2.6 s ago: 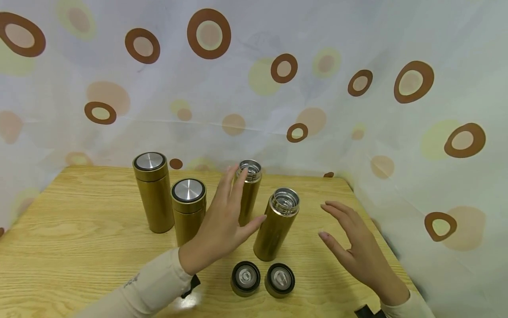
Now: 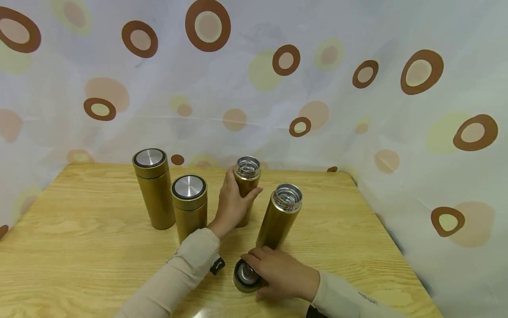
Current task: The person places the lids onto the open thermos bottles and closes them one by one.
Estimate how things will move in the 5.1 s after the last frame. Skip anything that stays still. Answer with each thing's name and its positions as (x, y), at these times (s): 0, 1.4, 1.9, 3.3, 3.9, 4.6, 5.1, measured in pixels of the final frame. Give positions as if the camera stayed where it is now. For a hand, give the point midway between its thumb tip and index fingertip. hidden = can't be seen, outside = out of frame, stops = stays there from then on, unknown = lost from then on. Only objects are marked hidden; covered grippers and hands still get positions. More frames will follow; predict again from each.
gold thermos lid with black rim: (247, 276) (248, 277) (249, 269) (293, 193) (294, 155) (267, 137) (244, 139)
right hand: (255, 272) (253, 273) (252, 263) (297, 190) (296, 154) (271, 132) (244, 137)

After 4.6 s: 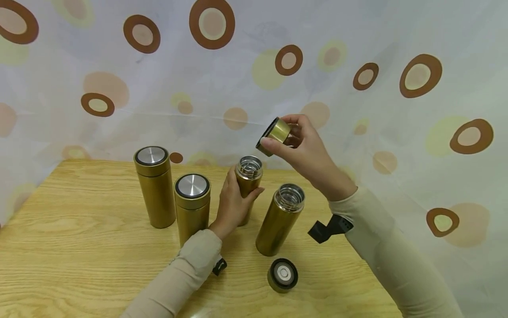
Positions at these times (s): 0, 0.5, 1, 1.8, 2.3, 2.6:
gold thermos lid with black rim: (275, 137) (250, 139) (248, 153) (249, 160) stops
right hand: (276, 132) (248, 137) (246, 151) (247, 160) stops

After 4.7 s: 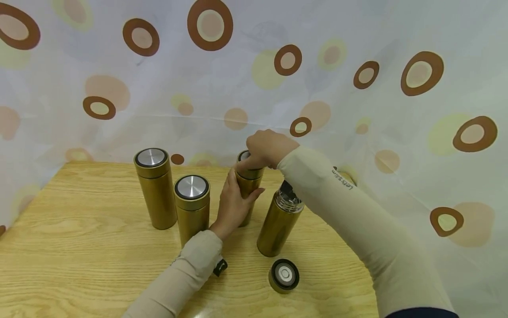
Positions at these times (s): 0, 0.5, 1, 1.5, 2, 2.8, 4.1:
right hand: (253, 164) (243, 162) (251, 163) stops

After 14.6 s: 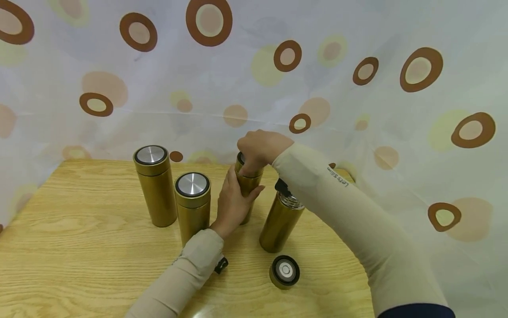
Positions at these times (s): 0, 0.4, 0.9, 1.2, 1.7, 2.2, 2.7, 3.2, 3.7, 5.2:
left hand: (256, 173) (256, 173) (256, 174) (256, 173) (257, 174) (256, 174) (253, 172) (270, 184) (300, 193) (300, 196)
right hand: (253, 165) (247, 163) (247, 164) (243, 166) (251, 167) (249, 166) (250, 152) (347, 172) (334, 235) (287, 269)

